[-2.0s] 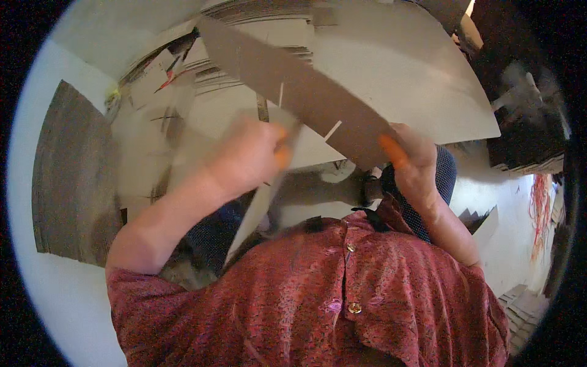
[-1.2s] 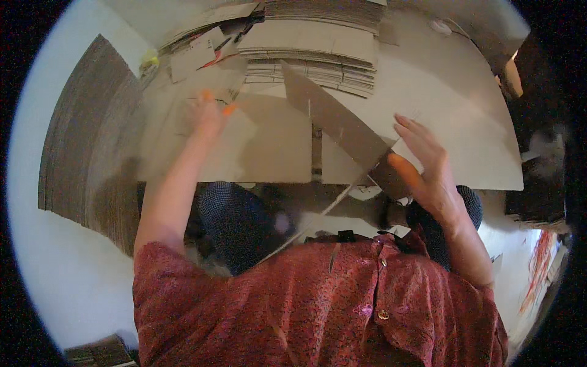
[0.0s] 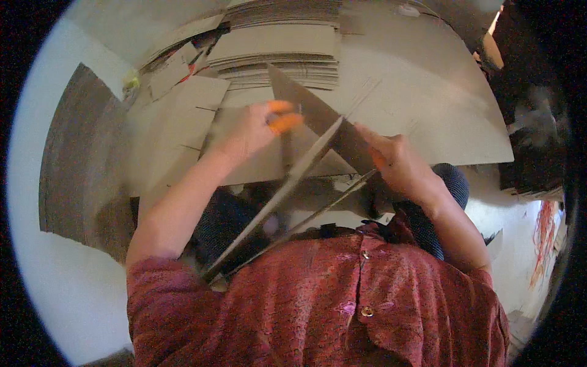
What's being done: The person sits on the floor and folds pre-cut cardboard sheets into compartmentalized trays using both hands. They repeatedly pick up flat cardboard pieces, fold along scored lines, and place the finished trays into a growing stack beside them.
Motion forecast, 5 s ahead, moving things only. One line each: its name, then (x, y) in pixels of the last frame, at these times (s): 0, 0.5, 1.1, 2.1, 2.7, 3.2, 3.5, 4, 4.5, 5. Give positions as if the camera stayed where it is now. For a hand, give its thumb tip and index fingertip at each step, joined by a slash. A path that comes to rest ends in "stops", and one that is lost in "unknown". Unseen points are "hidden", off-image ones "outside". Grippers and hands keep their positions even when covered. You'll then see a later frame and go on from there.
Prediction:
short slotted cardboard strip: (326, 121) (324, 118) (324, 116) (416, 79) (459, 103) stops
long slotted cardboard strip: (328, 206) (320, 210) (325, 212) (378, 162) (431, 158) stops
long slotted cardboard strip: (293, 179) (293, 182) (299, 188) (369, 132) (423, 132) stops
long slotted cardboard strip: (174, 138) (174, 151) (172, 170) (351, 111) (389, 105) (389, 105) (389, 105) (389, 105) (373, 105) (335, 106)
short slotted cardboard strip: (275, 42) (275, 42) (275, 42) (275, 39) (380, 41) (441, 64) (398, 78) (463, 70) (439, 73) (433, 81)
short slotted cardboard strip: hidden hidden hidden hidden hidden hidden (409, 88) (285, 47) (301, 45) (301, 45)
left hand: (296, 125)/(285, 110) (192, 125)/(186, 128) (196, 118)/(192, 118) (305, 54)/(303, 33) (366, 71)/(380, 58) (346, 103)/(333, 84) (328, 64)/(315, 74) (257, 78)/(270, 89) (299, 137)/(299, 126) (276, 130)/(276, 121)
right hand: (370, 151)/(353, 123) (380, 155)/(365, 129) (387, 165)/(374, 138) (438, 94)/(430, 74) (444, 73)/(429, 69) (484, 128)/(482, 116) (469, 119)/(457, 116) (501, 138)/(499, 126) (486, 142)/(484, 134) (482, 136)/(481, 130)

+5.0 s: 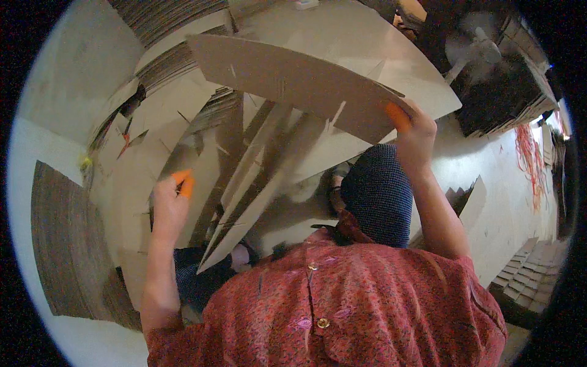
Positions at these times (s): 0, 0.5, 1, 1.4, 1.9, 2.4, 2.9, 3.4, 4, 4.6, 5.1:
short slotted cardboard strip: (334, 89) (334, 89) (334, 89) (334, 89) (334, 89) (334, 89) (326, 70) stops
long slotted cardboard strip: (284, 179) (284, 179) (284, 179) (284, 179) (284, 179) (284, 179) (299, 188) (291, 180) stops
long slotted cardboard strip: (257, 161) (257, 161) (257, 161) (286, 148) (264, 154) (267, 155) (260, 164) (245, 158) stops
long slotted cardboard strip: (213, 151) (203, 154) (207, 155) (218, 139) (218, 139) (225, 142) (225, 152) (210, 140) stops
short slotted cardboard strip: (298, 81) (297, 88) (295, 110) (290, 112) (295, 110) (297, 113) (301, 100) stops
short slotted cardboard strip: (174, 108) (174, 108) (174, 108) (174, 108) (174, 108) (174, 108) (174, 106) (179, 96) (260, 112) (259, 126) (268, 136)
left hand: (189, 182)/(189, 173) (183, 183)/(182, 174) (184, 185)/(181, 175) (304, 168)/(292, 152) (265, 146)/(257, 140) (248, 115)/(232, 106) (234, 101)/(227, 107) (177, 118)/(177, 105) (191, 91)/(181, 80) (188, 98)/(185, 90) (204, 111)/(199, 106)
right hand: (388, 107)/(385, 100) (391, 120)/(391, 112) (372, 137)/(370, 130) (361, 138)/(358, 131) (365, 159)/(352, 130) (369, 156)/(353, 127) (376, 138)/(359, 108) (346, 112)/(350, 83) (367, 153)/(369, 151) (353, 185)/(354, 178) (344, 191)/(341, 183)

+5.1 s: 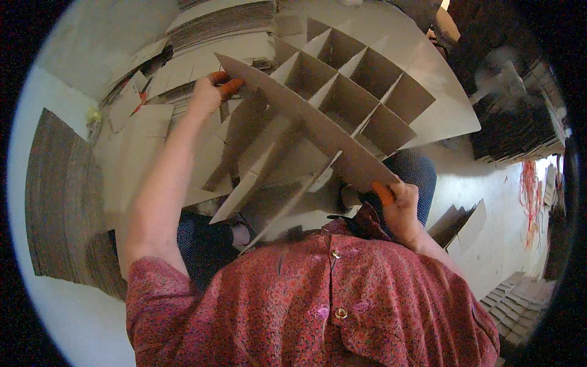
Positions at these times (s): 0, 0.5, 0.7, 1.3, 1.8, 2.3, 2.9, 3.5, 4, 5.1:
short slotted cardboard strip: (376, 64) (376, 64) (376, 64) (381, 57) (388, 60) stops
long slotted cardboard strip: (328, 165) (328, 165) (328, 165) (355, 143) stops
long slotted cardboard strip: (284, 133) (287, 141) (284, 129) (305, 121) (305, 119) (305, 119) (305, 119) (305, 119) (295, 120) (301, 117)
long slotted cardboard strip: (237, 115) (237, 115) (237, 115) (253, 114) (252, 112) (252, 112) (252, 112) (252, 112) (252, 112) (263, 95)
short slotted cardboard strip: (344, 94) (344, 94) (344, 94) (359, 85) stops
short slotted cardboard strip: (307, 119) (300, 118) (301, 130) (321, 117) stops
short slotted cardboard strip: (197, 69) (197, 69) (197, 69) (200, 74) (204, 68) (284, 124) (287, 143) (280, 149) (272, 140) (258, 136)
left hand: (238, 82)/(232, 76) (268, 139)/(262, 134) (277, 139)/(271, 135) (230, 73)/(229, 68) (213, 69)/(214, 62) (190, 92)/(180, 79) (210, 116)/(204, 108) (269, 186)/(257, 170) (271, 174)/(261, 160) (220, 140)/(218, 128)
right hand: (373, 187)/(372, 179) (382, 171)/(365, 131) (368, 180)/(343, 142) (383, 149)/(375, 120) (359, 123)/(355, 100) (391, 157)/(388, 145) (364, 172)/(361, 170) (356, 173)/(355, 161) (355, 189)/(355, 166) (314, 155)/(287, 122)

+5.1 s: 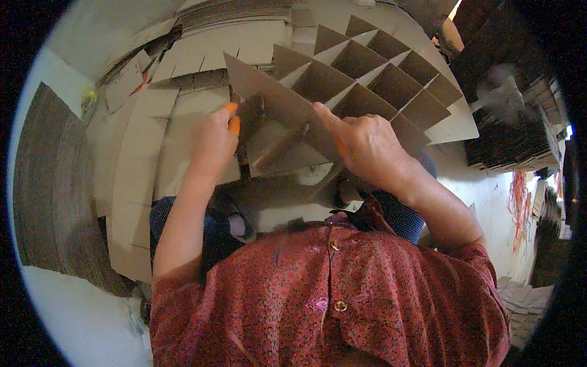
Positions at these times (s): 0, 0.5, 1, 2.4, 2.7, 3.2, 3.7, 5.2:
short slotted cardboard strip: (413, 59) (413, 59) (419, 70) hidden hidden hidden hidden hidden
long slotted cardboard strip: (394, 117) (394, 117) (372, 164) hidden hidden hidden hidden hidden
long slotted cardboard strip: (339, 96) (339, 96) (343, 119) hidden hidden hidden hidden hidden
long slotted cardboard strip: (293, 77) (293, 84) (318, 87) hidden hidden hidden hidden hidden
short slotted cardboard strip: (358, 96) (358, 96) (359, 114) hidden hidden hidden hidden hidden
short slotted cardboard strip: (303, 112) (311, 134) (314, 164) hidden hidden hidden hidden hidden
short slotted cardboard strip: (216, 48) (216, 48) (216, 48) (222, 50) (226, 57) (294, 127) (292, 128) (246, 81)
long slotted cardboard strip: (138, 174) (138, 174) hidden hidden hidden hidden hidden (170, 198)
left hand: (236, 120)/(235, 107) (242, 119)/(242, 106) (256, 130)/(262, 113) (246, 78)/(243, 59) (238, 78)/(241, 69) (202, 147)/(203, 133) (212, 144)/(211, 133) (203, 143)/(202, 133)
right hand: (342, 141)/(319, 105) (336, 150)/(316, 119) (372, 145)/(391, 126) (412, 282)/(421, 276) (401, 208)/(406, 202) (318, 158)/(311, 162) (315, 159)/(312, 162) (323, 156)/(319, 147)

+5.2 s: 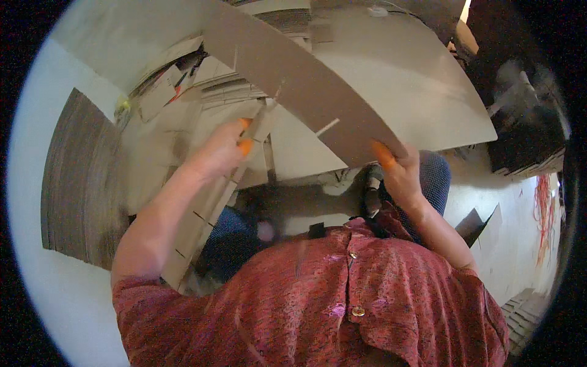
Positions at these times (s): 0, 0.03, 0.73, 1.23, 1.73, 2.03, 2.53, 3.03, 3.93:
short slotted cardboard strip: (298, 78) (296, 75) (318, 126) (310, 112) (295, 100) (304, 113) (291, 116) (295, 128) (283, 138)
long slotted cardboard strip: (216, 197) (216, 197) (318, 181) (308, 200) (313, 197) (316, 201) (312, 203) (316, 207) hidden
long slotted cardboard strip: hidden hidden (217, 160) (213, 184) (253, 195) (285, 190) (281, 190) (272, 199) hidden
left hand: (249, 143)/(247, 135) (258, 146)/(255, 137) (320, 162)/(310, 143) (233, 142)/(229, 140) (270, 140)/(268, 136) (293, 148)/(293, 144) (293, 150)/(296, 146) (213, 138)/(201, 128) (177, 155)/(174, 154)
right hand: (371, 147)/(366, 140) (370, 145)/(365, 138) (373, 169)/(373, 157) (346, 138)/(343, 128) (360, 140)/(354, 126) (360, 144)/(353, 132) (347, 137)/(346, 132) (332, 150)/(313, 118) (303, 155)/(300, 134)

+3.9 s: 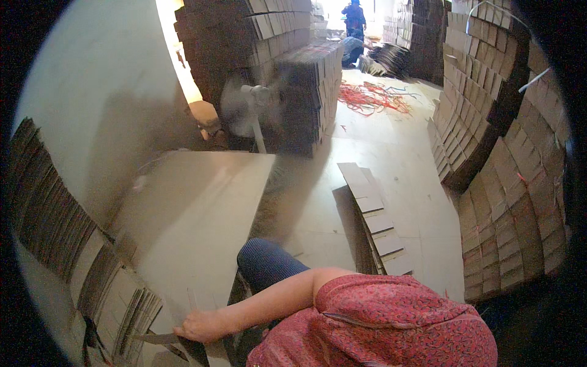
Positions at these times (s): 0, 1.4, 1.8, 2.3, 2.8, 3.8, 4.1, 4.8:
short slotted cardboard strip: (174, 341) (171, 316) (184, 311) (173, 238) (190, 229) hidden hidden hidden
long slotted cardboard strip: hidden (215, 351) (220, 342) (209, 311) (200, 293) (182, 306) stops
long slotted cardboard strip: hidden (193, 364) (198, 352) (187, 313) (180, 291) (158, 303) stops
long slotted cardboard strip: hidden outside outside (161, 319) (159, 281) (157, 300) (154, 314) (153, 318)
short slotted cardboard strip: (109, 310) (109, 310) (109, 310) (111, 313) (117, 321) (154, 224) (155, 234) (152, 244)
left hand: outside (170, 351)/(171, 355) (168, 336)/(169, 338) (140, 304)/(124, 296) (123, 324)/(119, 320) (165, 322)/(160, 319) (165, 334)/(163, 332) (162, 339)/(161, 338)
right hand: (194, 337)/(178, 329) (199, 303)/(191, 300) (202, 296)/(195, 294) (182, 230)/(179, 229) (173, 252)/(167, 239) (220, 208)/(215, 204) (216, 212)/(211, 209) (210, 213)/(205, 211)

